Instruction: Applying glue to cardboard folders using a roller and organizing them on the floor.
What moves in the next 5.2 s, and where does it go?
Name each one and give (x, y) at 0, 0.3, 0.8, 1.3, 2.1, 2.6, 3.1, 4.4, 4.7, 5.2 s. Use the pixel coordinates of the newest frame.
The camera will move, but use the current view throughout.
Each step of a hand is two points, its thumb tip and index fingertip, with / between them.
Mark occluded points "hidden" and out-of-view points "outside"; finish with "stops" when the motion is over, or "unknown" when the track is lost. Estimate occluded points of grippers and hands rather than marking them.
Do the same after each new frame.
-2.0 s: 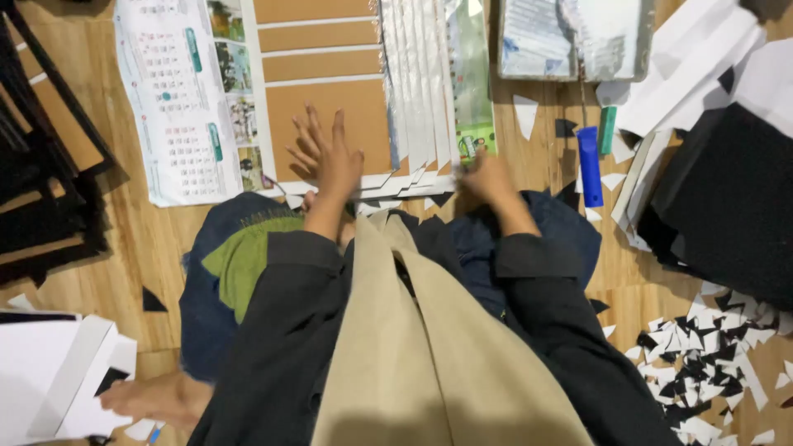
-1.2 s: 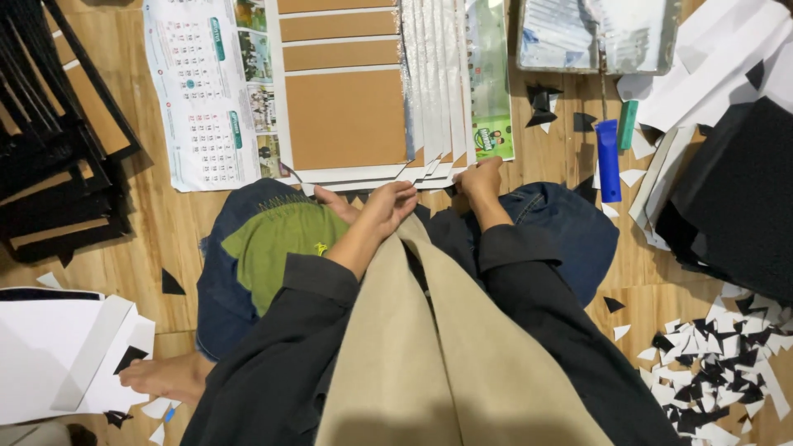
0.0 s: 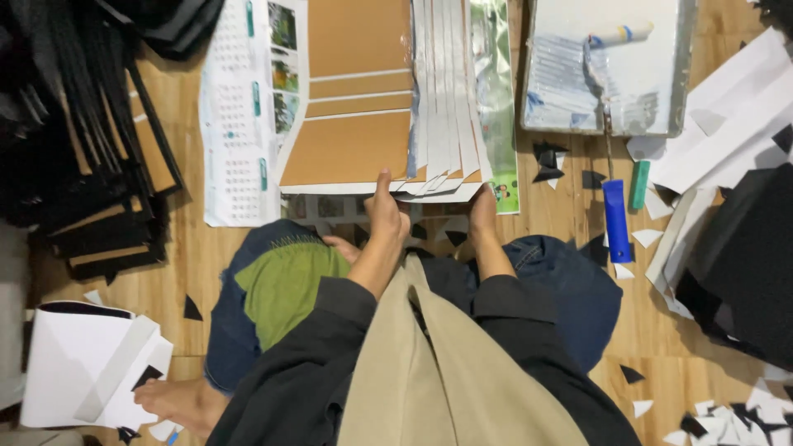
fanned stack of brown cardboard folders: (384, 84) (314, 45) hidden hidden hidden hidden hidden hidden hidden hidden
brown cardboard folder with black cover: (750, 260) (750, 260) (750, 260) (750, 260) (750, 260) (750, 260) outside (411, 154) (358, 176) (370, 116)
left hand: (382, 169)/(381, 181) (310, 79)/(317, 90) unknown
right hand: (479, 187)/(474, 176) (438, 190)/(442, 180) (434, 192)/(442, 186) (436, 189)/(441, 183) (432, 199)/(436, 187) (527, 192)/(536, 177) (695, 293)/(745, 279) (667, 242)/(692, 199) (557, 272)/(573, 236) (408, 237)/(418, 222)

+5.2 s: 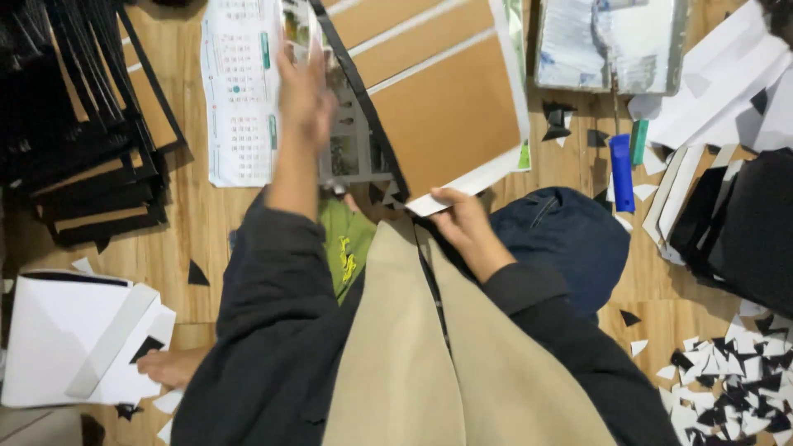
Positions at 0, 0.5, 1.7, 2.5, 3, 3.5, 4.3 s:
brown cardboard folder with black cover: (415, 56) (434, 61) (427, 60) (427, 60) (427, 60) (427, 60) hidden
brown cardboard folder with black cover: (758, 223) (758, 223) (756, 217) outside (696, 133) outside (423, 61)
left hand: (326, 57)/(291, 47) (389, 164)/(381, 150) (386, 157)/(381, 144) (444, 411)/(492, 427) (462, 270)/(519, 265) outside (380, 120)/(366, 106)
right hand: (431, 189)/(437, 177) (425, 186)/(420, 190) (710, 248)/(742, 252) (693, 245)/(719, 241) unknown

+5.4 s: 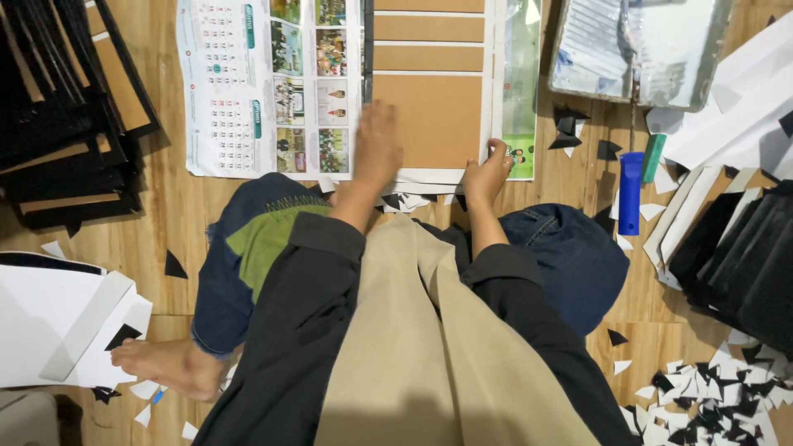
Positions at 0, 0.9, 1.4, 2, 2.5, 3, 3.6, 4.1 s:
bunch of brown cardboard folders with black covers: (756, 260) (756, 260) (756, 260) (756, 260) (756, 260) (756, 260) outside outside
left hand: (396, 145)/(394, 108) (420, 164)/(428, 140) (422, 167)/(428, 136) (421, 167)/(425, 136) (425, 166)/(435, 137) stops
right hand: (471, 162)/(490, 144) (746, 272)/(769, 288) (738, 291)/(756, 300) (742, 289)/(751, 297) (739, 315)/(762, 316) (751, 318)/(761, 319) (739, 290)/(776, 304) (771, 307)/outside

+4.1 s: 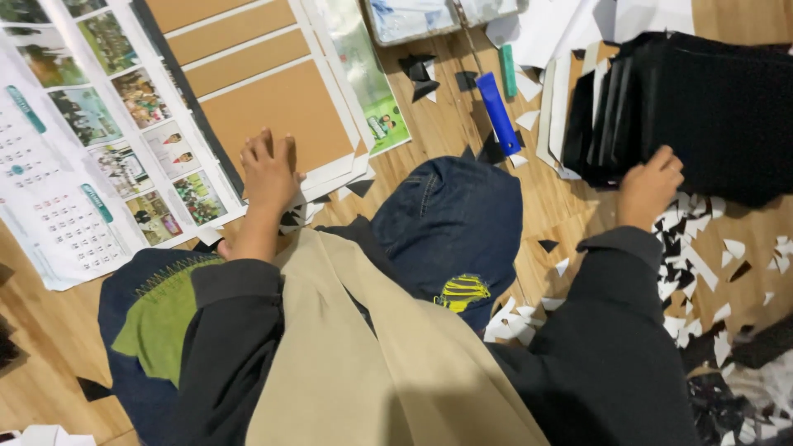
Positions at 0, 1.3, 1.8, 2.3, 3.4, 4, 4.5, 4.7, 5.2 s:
bunch of brown cardboard folders with black covers: (725, 118) (699, 133) (561, 127) (306, 115) (176, 218) (211, 198) (181, 200) (159, 225) (155, 140)
black and white triangular paper scrap: hidden hidden hidden hidden (407, 152) (521, 93) (440, 132) stops
left hand: (302, 174)/(288, 139) (301, 170)/(287, 138) (319, 156)/(289, 130) (205, 210)/(173, 178) (67, 274)/(29, 274) (53, 284)/(9, 276) (52, 283)/(1, 280) (96, 264)/(49, 266) (6, 112)/outside

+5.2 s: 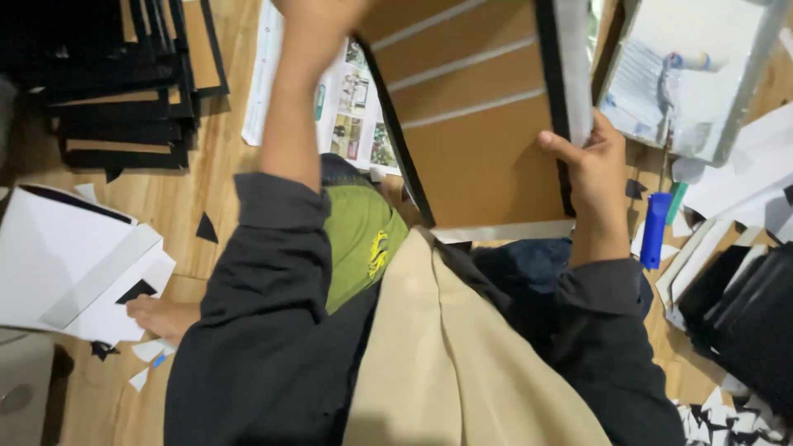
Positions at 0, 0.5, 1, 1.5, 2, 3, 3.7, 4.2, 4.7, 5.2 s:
bunch of brown cardboard folders with black covers: (471, 81) (457, 92) (462, 96) (465, 97) (466, 91) (475, 103) (473, 98) (476, 93) (474, 94) (468, 98)
brown cardboard folder with two black edges: (471, 74) (455, 88) (460, 91) (463, 92) (461, 86) (304, 76) (349, 8) stops
brown cardboard folder with white flaps: hidden hidden hidden hidden hidden (465, 96) (465, 93) (468, 89) (464, 89) (366, 83)
left hand: (409, 9)/outside (390, 147)/(387, 127) (390, 150)/(387, 136) (400, 150)/(395, 148) (393, 134)/(388, 134) (265, 98)/(250, 87) (403, 142)/(398, 133) (405, 140)/(404, 135) (392, 130)/(390, 126) (303, 113)/(302, 109)
right hand: (529, 133)/(554, 107) (490, 165)/(518, 144) (502, 165)/(515, 152) (510, 167)/(515, 153) (517, 163)/(523, 149) (511, 162)/(529, 153) (513, 161)/(526, 152) (504, 160)/(526, 153) (513, 157)/(514, 163) (513, 166)/(511, 169)

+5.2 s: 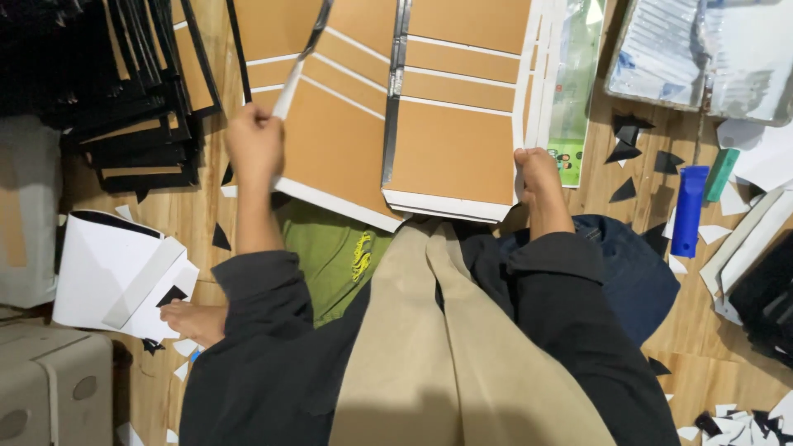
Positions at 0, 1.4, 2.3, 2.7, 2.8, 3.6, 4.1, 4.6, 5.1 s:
bunch of brown cardboard folders with black covers: (458, 81) (467, 51) (470, 49) (465, 47) stops
brown cardboard folder with white flaps: (347, 81) (265, 82) stops
left hand: (274, 124)/(274, 120) (400, 125)/(389, 118) (394, 133)/(389, 120) (392, 135)/(385, 124) (391, 137)/(384, 125) (395, 138)/(385, 128) (390, 131)/(381, 118) stops
right hand: (515, 148)/(514, 152) (511, 119)/(526, 111) (493, 139)/(519, 116) (491, 138)/(515, 115) (490, 138)/(514, 115) (493, 134)/(512, 116) (488, 134)/(508, 117) (485, 132)/(504, 117) (484, 129)/(503, 117)

